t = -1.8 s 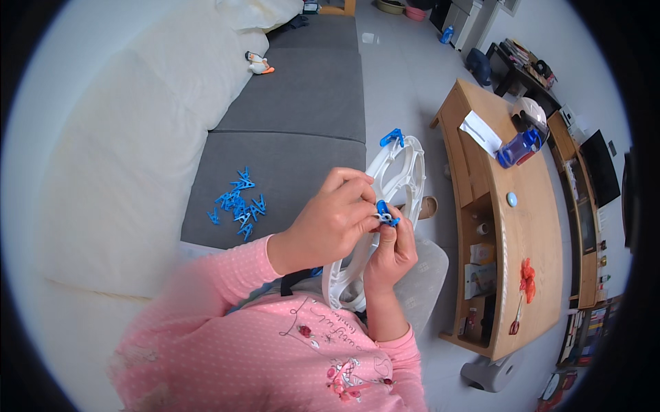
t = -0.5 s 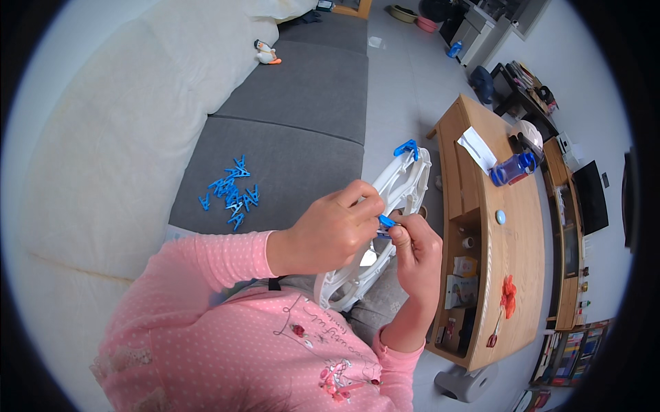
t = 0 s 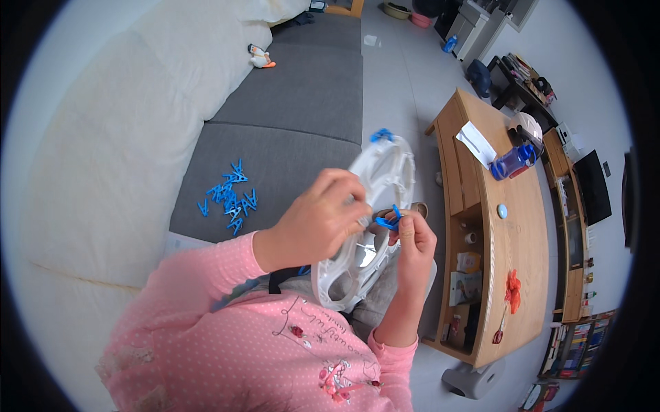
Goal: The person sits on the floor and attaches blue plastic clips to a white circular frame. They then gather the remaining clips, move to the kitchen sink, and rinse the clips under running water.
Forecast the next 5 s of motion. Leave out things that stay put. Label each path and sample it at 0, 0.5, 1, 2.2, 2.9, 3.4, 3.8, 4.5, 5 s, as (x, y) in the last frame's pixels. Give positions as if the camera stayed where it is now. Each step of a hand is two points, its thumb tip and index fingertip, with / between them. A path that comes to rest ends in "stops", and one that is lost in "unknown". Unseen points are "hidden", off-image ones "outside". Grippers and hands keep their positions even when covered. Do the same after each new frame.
white circular hanger frame: (365, 225) (320, 228) (325, 231) (347, 218) (352, 217) (358, 221) (360, 222) stops
blue plastic clip: (390, 219) (318, 225) hidden hidden hidden hidden hidden hidden hidden
blue plastic clip: (383, 135) (324, 161) (324, 161) (370, 159) (384, 171) (400, 185) (399, 188) (406, 191) (404, 193)
left hand: (356, 229)/(366, 211) (313, 219)/(317, 218) (297, 168)/(293, 159) (364, 153)/(383, 146) (373, 161)/(378, 154) (377, 173)/(387, 164) (380, 177)/(388, 167) (387, 182)/(389, 176) (381, 184)/(394, 182)
right hand: (400, 216)/(388, 217) (320, 241)/(323, 226) (305, 267)/(306, 249) (363, 166)/(370, 161) (378, 178)/(385, 165) (385, 192)/(398, 183) (384, 193)/(400, 176) (388, 194)/(403, 182) (391, 195)/(404, 180)

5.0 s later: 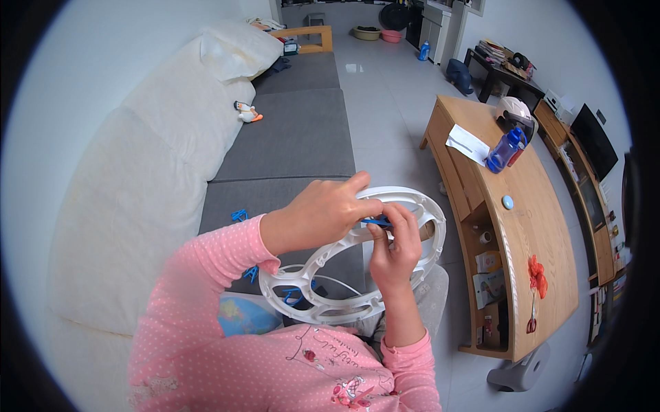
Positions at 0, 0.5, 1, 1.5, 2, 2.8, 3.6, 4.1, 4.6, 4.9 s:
white circular hanger frame: (353, 255) (351, 256) (316, 220) (287, 147) (285, 150) (449, 218) (420, 380) outside outside outside
blue plastic clip: (376, 221) (386, 216) (392, 272) (359, 289) (292, 282) stops
left hand: (361, 216)/(372, 212) (361, 215)/(366, 206) (288, 160)/(288, 153) (220, 163)/(229, 164) (226, 187)/(234, 187) (330, 226)/(340, 224) (362, 174)/(366, 180) (367, 191)/(370, 197) (368, 196)/(372, 202) (365, 199)/(369, 205)
right hand: (375, 223)/(383, 207) (384, 220)/(390, 207) (401, 274)/(398, 269) (360, 290)/(360, 287) (316, 293)/(318, 272) (438, 292)/(436, 290) (412, 379)/(408, 376) outside (411, 351)/(412, 354) (412, 310)/(413, 309)

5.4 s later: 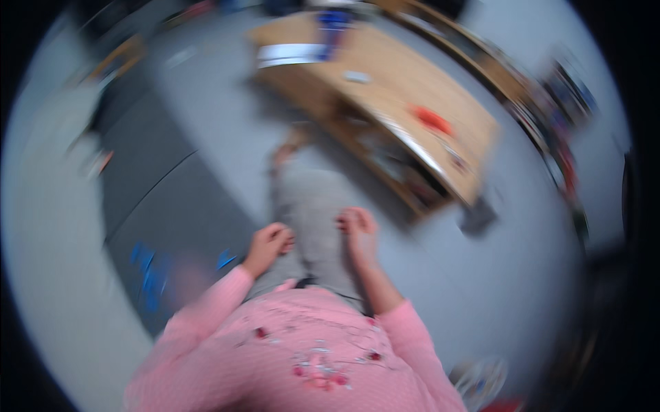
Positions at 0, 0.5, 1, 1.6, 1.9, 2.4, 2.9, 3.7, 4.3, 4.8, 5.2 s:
blue plastic clip: (226, 260) (226, 260) (229, 262) (233, 254) (230, 246) hidden hidden hidden hidden hidden hidden
bunch of blue plastic clips: (151, 275) (151, 275) (150, 261) (166, 239) (180, 238) (189, 241) (202, 227) (209, 214) (186, 230) (178, 238) (181, 236)
left hand: (288, 231)/(291, 238) (195, 284)/(173, 278) (175, 273)/(158, 266) (158, 226)/(141, 228) (180, 236)/(175, 229) (222, 263)/(188, 240) (225, 240)/(207, 219) (207, 215)/(216, 207) (182, 225)/(197, 215) (170, 234)/(182, 225) (174, 231)/(189, 224)
right hand: (351, 212)/(343, 213) (273, 250)/(272, 250) (241, 267)/(229, 256) (240, 259)/(236, 248) (237, 251)/(233, 239) (200, 235)/(196, 215) (222, 224)/(222, 215) (221, 213)/(224, 204) (195, 231)/(192, 215) (230, 247)/(222, 241) (212, 205)/(210, 195)

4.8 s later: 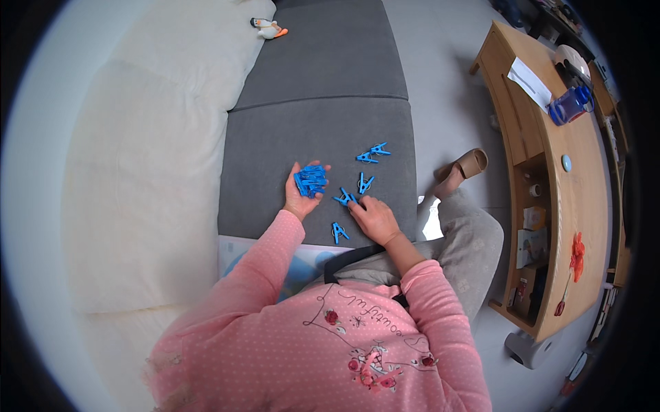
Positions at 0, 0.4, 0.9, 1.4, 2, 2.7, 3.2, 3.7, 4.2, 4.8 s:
bunch of blue plastic clips: (310, 180) (316, 181) (318, 181) (319, 180) (384, 178) (469, 131) (525, 52) hidden hidden outside
left hand: (296, 163)/(316, 162) (302, 162)/(323, 164) (304, 162)/(326, 165) (304, 161)/(327, 164) (360, 157)/(382, 158) (457, 118)/(468, 118) (511, 38)/(518, 43) outside unknown
right hand: (354, 215)/(351, 205) (363, 165)/(366, 153) (350, 203)/(351, 192) (338, 239)/(334, 229) (408, 163)/(412, 156) (480, 132)/(475, 124) (533, 53)/(524, 51) unknown

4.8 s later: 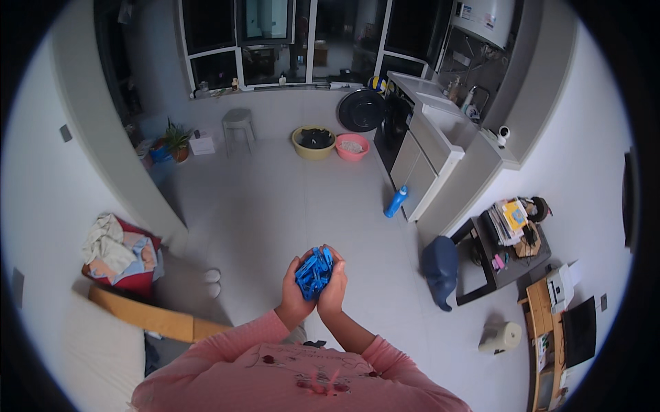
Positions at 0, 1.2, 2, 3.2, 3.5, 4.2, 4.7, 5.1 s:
bunch of blue plastic clips: (315, 272) (403, 96) (452, 109) (468, 124) (455, 121) (458, 122) (457, 121) (457, 116)
left hand: (299, 258)/(316, 251) (399, 90)/(406, 92) (452, 104)/(455, 107) (469, 119)/(471, 122) (459, 117)/(459, 119) (461, 119)/(463, 121) (461, 121)/(463, 123) (460, 116)/(460, 116)
right hand: (341, 260)/(327, 248) (413, 93)/(412, 94) (457, 108)/(460, 109) (474, 125)/(476, 128) (462, 121)/(459, 122) (463, 121)/(465, 123) (461, 118)/(461, 121) (459, 113)/(460, 117)

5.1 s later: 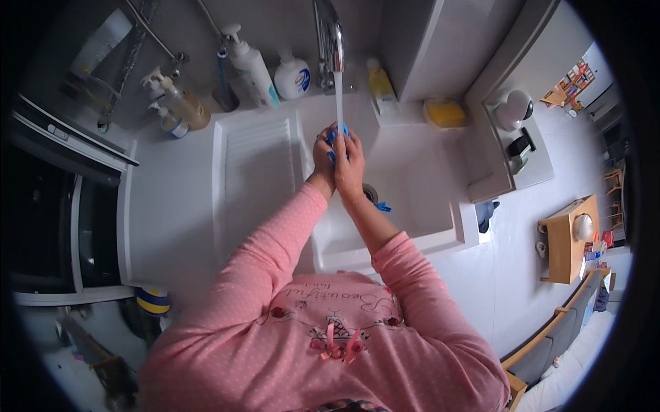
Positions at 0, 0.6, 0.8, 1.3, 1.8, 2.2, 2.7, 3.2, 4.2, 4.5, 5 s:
bunch of blue plastic clips: (336, 144) (355, 145) (342, 147) (339, 144) (347, 147) (347, 151) (348, 150) (351, 153) (349, 148) (337, 163) (355, 179)
left hand: (328, 128)/(337, 133) (339, 132)/(357, 133) (325, 128)/(339, 121) (333, 129)/(349, 126) (336, 133)/(346, 127) (335, 136)/(347, 133) (337, 130)/(347, 122) (341, 128)/(343, 122) (340, 133)/(351, 133) (323, 140)/(339, 136) (333, 161)/(345, 157)
right hand: (340, 138)/(339, 134) (358, 127)/(355, 129) (355, 139)/(355, 127) (343, 136)/(345, 137) (349, 128)/(347, 127) (347, 130)/(346, 128) (354, 132)/(353, 129) (362, 134)/(348, 128) (355, 133)/(348, 132) (335, 153)/(339, 144) (373, 160)/(356, 155)

